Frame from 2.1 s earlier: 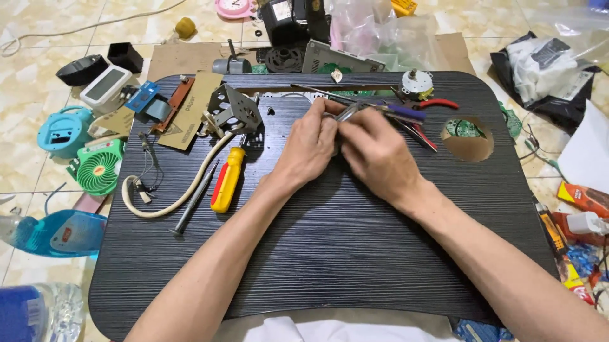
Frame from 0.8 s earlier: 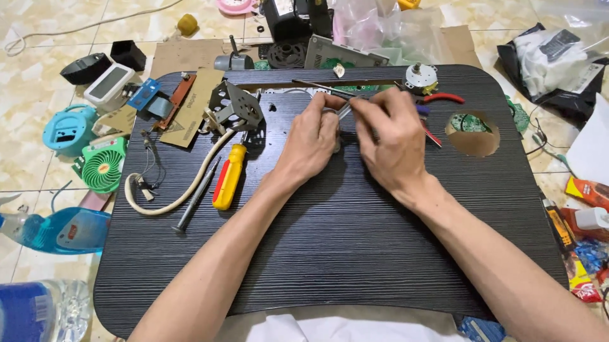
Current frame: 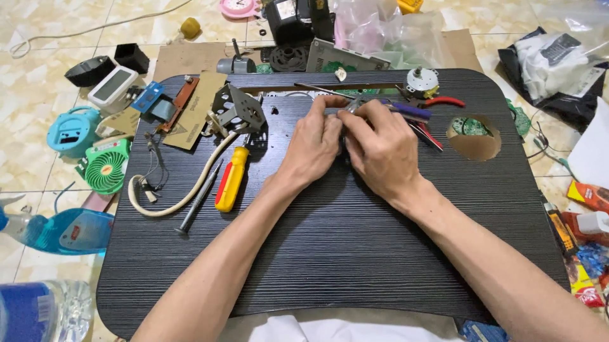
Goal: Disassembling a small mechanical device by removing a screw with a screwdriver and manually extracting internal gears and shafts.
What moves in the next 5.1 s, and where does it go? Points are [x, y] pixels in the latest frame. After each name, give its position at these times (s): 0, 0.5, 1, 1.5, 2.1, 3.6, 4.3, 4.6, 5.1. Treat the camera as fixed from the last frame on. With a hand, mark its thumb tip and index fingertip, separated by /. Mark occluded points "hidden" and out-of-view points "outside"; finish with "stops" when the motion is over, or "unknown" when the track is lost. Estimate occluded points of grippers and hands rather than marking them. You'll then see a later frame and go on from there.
small metal mechanism with pivoting arm: [344, 115] [345, 112] [345, 114] [344, 116] [346, 115] [344, 118] [349, 122] [352, 124] [355, 123]
left hand: [331, 122]/[343, 104] [334, 122]/[346, 99] [332, 122]/[345, 101] [330, 121]/[344, 101] [329, 121]/[339, 105] [341, 115]/[348, 114] [346, 127]/[352, 119] [344, 124]/[352, 118] [349, 128]/[355, 122]
right hand: [347, 125]/[340, 116] [346, 123]/[337, 120] [350, 125]/[338, 121] [363, 114]/[350, 110] [353, 126]/[342, 126] [362, 110]/[364, 105] [358, 117]/[365, 107] [357, 121]/[366, 113] [371, 117]/[372, 110]

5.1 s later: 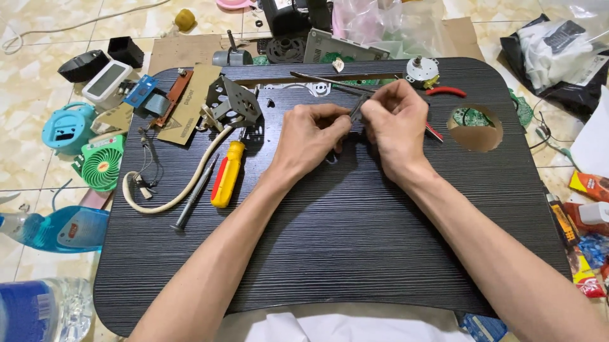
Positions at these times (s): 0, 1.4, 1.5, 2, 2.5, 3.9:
right hand: [369, 110]/[370, 102] [364, 107]/[370, 100] [360, 117]/[363, 110] [362, 110]/[367, 103] [354, 112]/[366, 100] [361, 105]/[368, 92]

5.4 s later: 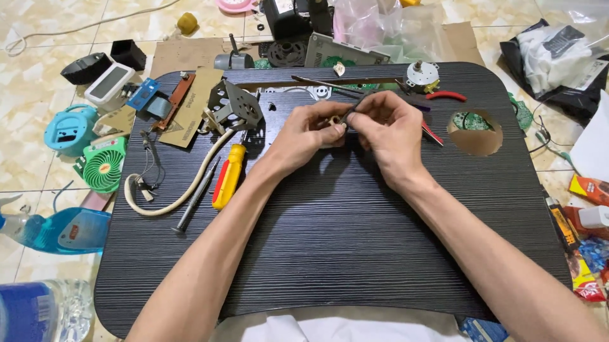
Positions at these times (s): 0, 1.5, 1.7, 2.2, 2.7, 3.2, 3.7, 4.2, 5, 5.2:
left hand: [343, 131]/[351, 109] [345, 133]/[352, 113] [343, 131]/[350, 111] [335, 121]/[348, 110] [333, 101]/[330, 85] [331, 94]/[333, 91] [331, 96]/[333, 92] [332, 89]/[336, 94] [341, 93]/[341, 86] [343, 94]/[344, 88]
right hand: [349, 119]/[359, 109] [363, 100]/[370, 95] [368, 96]/[375, 92] [373, 91]/[381, 88] [352, 125]/[360, 115] [348, 122]/[356, 112] [352, 113]/[361, 106] [347, 122]/[350, 110] [344, 132]/[344, 123] [345, 131]/[345, 122]

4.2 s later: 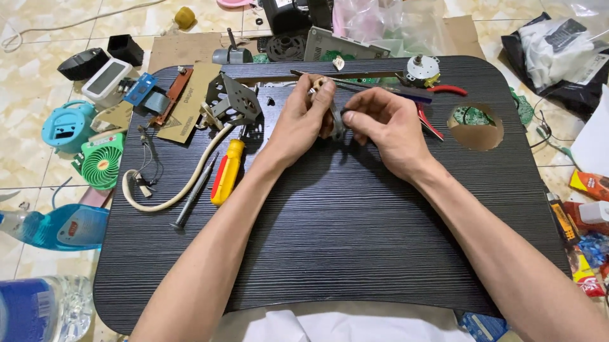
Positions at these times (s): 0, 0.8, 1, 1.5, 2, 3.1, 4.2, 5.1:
left hand: [330, 84]/[334, 89] [339, 88]/[340, 81] [341, 88]/[343, 83] [329, 82]/[332, 78] [330, 83]/[335, 80] [330, 83]/[335, 78] [329, 82]/[341, 85] [339, 85]/[346, 86]
right hand: [345, 118]/[348, 105] [343, 127]/[343, 119] [343, 127]/[343, 118] [337, 130]/[337, 120] [334, 131]/[335, 119] [333, 132]/[337, 121] [337, 122]/[341, 111] [335, 124]/[339, 112]

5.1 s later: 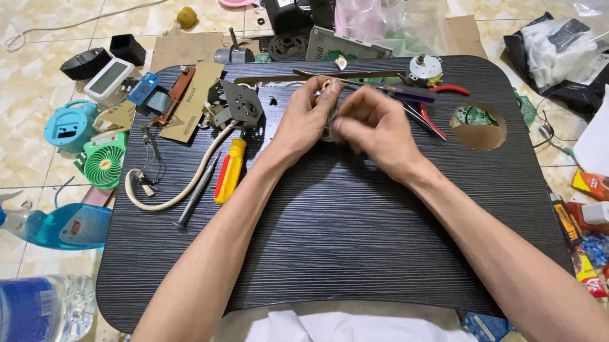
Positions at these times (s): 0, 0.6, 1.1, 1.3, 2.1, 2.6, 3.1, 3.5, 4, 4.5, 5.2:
left hand: [342, 85]/[348, 85] [340, 83]/[345, 85] [338, 84]/[344, 88] [337, 82]/[345, 86] [334, 81]/[342, 85] [336, 83]/[342, 87] [338, 84]/[344, 85] [330, 82]/[337, 86] [332, 81]/[338, 84] [335, 82]/[340, 84] [327, 79]/[328, 83]
right hand: [338, 123]/[341, 111] [334, 131]/[336, 117] [338, 121]/[341, 109] [336, 125]/[337, 112] [331, 134]/[333, 121] [334, 122]/[337, 109] [340, 115]/[344, 104] [342, 113]/[345, 102] [330, 132]/[334, 117] [333, 131]/[336, 116] [339, 127]/[337, 113]

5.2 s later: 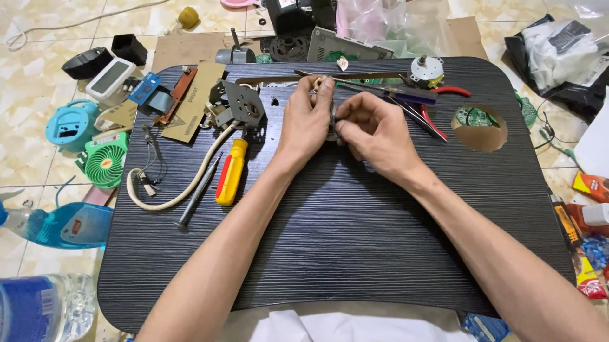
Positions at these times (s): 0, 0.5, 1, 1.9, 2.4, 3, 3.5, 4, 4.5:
right hand: [340, 128]/[337, 114] [342, 129]/[335, 118] [340, 130]/[335, 119] [336, 125]/[332, 115] [336, 117]/[332, 107] [335, 122]/[331, 111] [335, 116]/[331, 105] [350, 108]/[351, 99] [336, 115]/[334, 105]

